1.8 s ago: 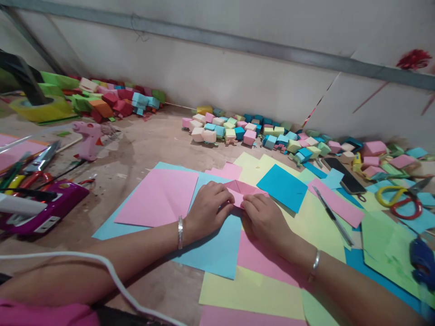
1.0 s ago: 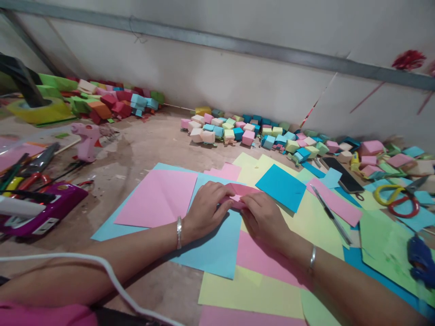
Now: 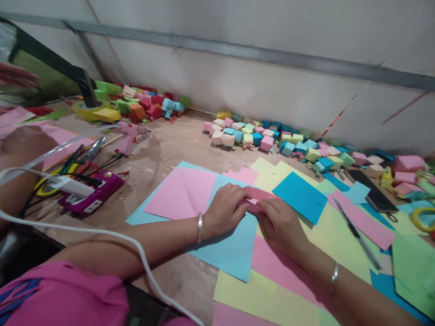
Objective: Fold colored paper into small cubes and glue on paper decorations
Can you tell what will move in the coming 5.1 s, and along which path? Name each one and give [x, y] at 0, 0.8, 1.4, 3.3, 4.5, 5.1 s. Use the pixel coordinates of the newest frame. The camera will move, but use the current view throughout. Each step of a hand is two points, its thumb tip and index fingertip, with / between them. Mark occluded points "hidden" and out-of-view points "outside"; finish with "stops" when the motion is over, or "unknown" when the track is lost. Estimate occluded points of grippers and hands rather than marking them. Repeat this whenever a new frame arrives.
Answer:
small pink origami paper: [255, 200] [255, 186] [250, 193] [255, 213] [261, 226] [251, 228]
left hand: [248, 204]/[251, 202] [242, 196]/[239, 180] [252, 209]/[259, 198] [255, 202]/[262, 200] [260, 213]/[259, 208] [257, 208]/[260, 209]
right hand: [262, 214]/[257, 210] [272, 208]/[264, 204] [265, 216]/[257, 205] [271, 209]/[277, 195] [271, 205]/[266, 206] [264, 214]/[268, 216]

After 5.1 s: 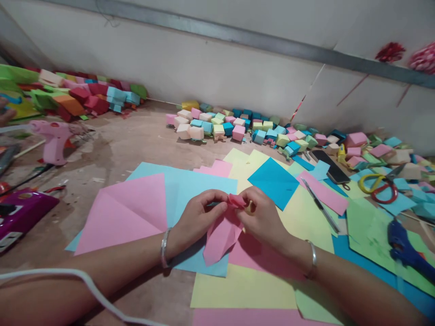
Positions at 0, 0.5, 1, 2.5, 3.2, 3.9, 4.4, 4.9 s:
small pink origami paper: [226, 226] [228, 227] [238, 233] [232, 236] [231, 236] [230, 245] [231, 248] [231, 200]
left hand: [230, 205]/[233, 205] [234, 207]/[231, 208] [232, 205]/[230, 209] [231, 202]/[226, 207] [231, 203]/[227, 207] [237, 213]/[245, 221] [238, 214]/[247, 223] [234, 222]/[228, 221]
right hand: [239, 208]/[242, 210] [238, 210]/[230, 208] [239, 204]/[235, 205] [249, 200]/[248, 213] [250, 218]/[247, 229] [249, 215]/[251, 219] [252, 221]/[251, 224] unknown

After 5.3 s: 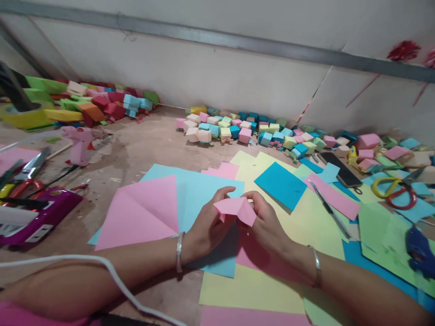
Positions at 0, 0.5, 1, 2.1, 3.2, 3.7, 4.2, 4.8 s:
small pink origami paper: [236, 210] [241, 213] [238, 193] [237, 198] [245, 204] [246, 217] stops
left hand: [239, 215]/[238, 193] [240, 213]/[236, 211] [233, 203]/[237, 200] [232, 197]/[233, 202] [235, 206]/[242, 204] [236, 207]/[238, 211] [241, 206]/[251, 203] [237, 203]/[246, 208]
right hand: [241, 209]/[241, 206] [242, 216]/[242, 201] [238, 211]/[243, 203] [249, 201]/[246, 201] [248, 205]/[247, 193] [244, 212]/[239, 209] [248, 211]/[248, 209] [251, 211]/[253, 211]

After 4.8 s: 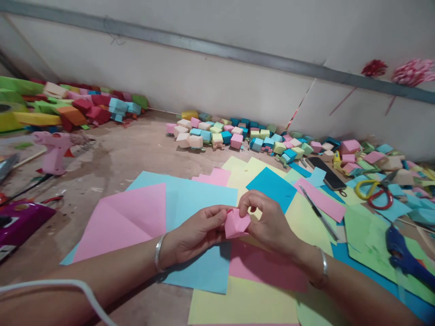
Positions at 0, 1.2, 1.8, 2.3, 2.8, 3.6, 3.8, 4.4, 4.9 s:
small pink origami paper: [237, 224] [234, 240] [232, 242] [236, 242] [237, 239] [230, 214] [233, 204] [225, 157] [229, 157]
left hand: [229, 211]/[238, 216] [236, 223]/[247, 232] [235, 221]/[240, 235] [236, 233]/[245, 221] [239, 244]/[246, 221] [224, 206]/[237, 222] [226, 207]/[240, 222] [235, 236]/[241, 235] [238, 238]/[242, 236]
right hand: [242, 219]/[245, 219] [246, 225]/[234, 226] [245, 227]/[239, 237] [254, 232]/[250, 244] [242, 238]/[246, 241] [252, 211]/[243, 215] [254, 204]/[249, 212] [234, 159]/[230, 158] [270, 201]/[272, 194]

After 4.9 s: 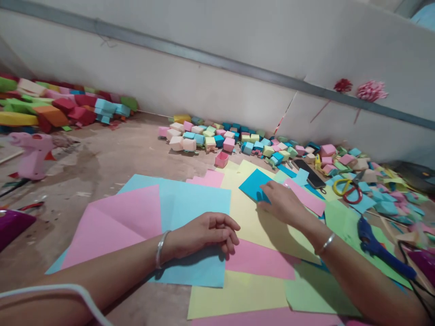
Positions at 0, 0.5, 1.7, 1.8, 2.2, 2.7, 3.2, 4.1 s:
dark blue paper square: [257, 187] [355, 151] [251, 251] [250, 244] [248, 253] [244, 236] [248, 239] [242, 249]
left hand: [235, 234]/[239, 233] [234, 236]/[239, 234] [226, 217]/[238, 203] [226, 219]/[236, 200] [227, 216]/[237, 207] [236, 239]/[244, 219] [230, 219]/[235, 228] [231, 225]/[231, 224]
right hand: [263, 200]/[264, 194] [338, 171]/[338, 174] [267, 232]/[262, 236] [265, 230]/[257, 229] [264, 245]/[255, 244] [260, 225]/[262, 234] [261, 223]/[266, 234] [254, 232]/[263, 244]

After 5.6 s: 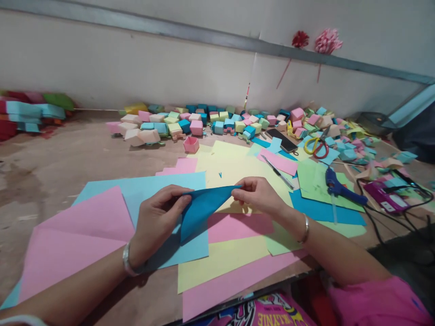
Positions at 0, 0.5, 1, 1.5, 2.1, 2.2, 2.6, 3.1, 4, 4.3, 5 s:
dark blue paper square: [203, 206] [203, 205] [206, 207] [217, 216] [217, 219] [217, 220] [219, 224] [219, 210] [213, 211] [207, 215] [204, 186]
left hand: [191, 198]/[192, 197] [190, 198]/[192, 196] [195, 196]/[194, 199] [205, 205]/[203, 206] [207, 210]/[203, 221] [206, 209]/[202, 221] [210, 213]/[204, 225] [205, 205]/[201, 218] [207, 207]/[204, 210] [207, 205]/[199, 218] [197, 195]/[192, 206]
right hand: [232, 194]/[234, 197] [234, 193]/[236, 196] [235, 185]/[235, 190] [220, 205]/[227, 209] [234, 189]/[235, 195] [235, 186]/[233, 187] [234, 185]/[242, 200] [221, 202]/[234, 215] [215, 224]/[234, 232] [216, 231]/[234, 240] [230, 217]/[239, 229]

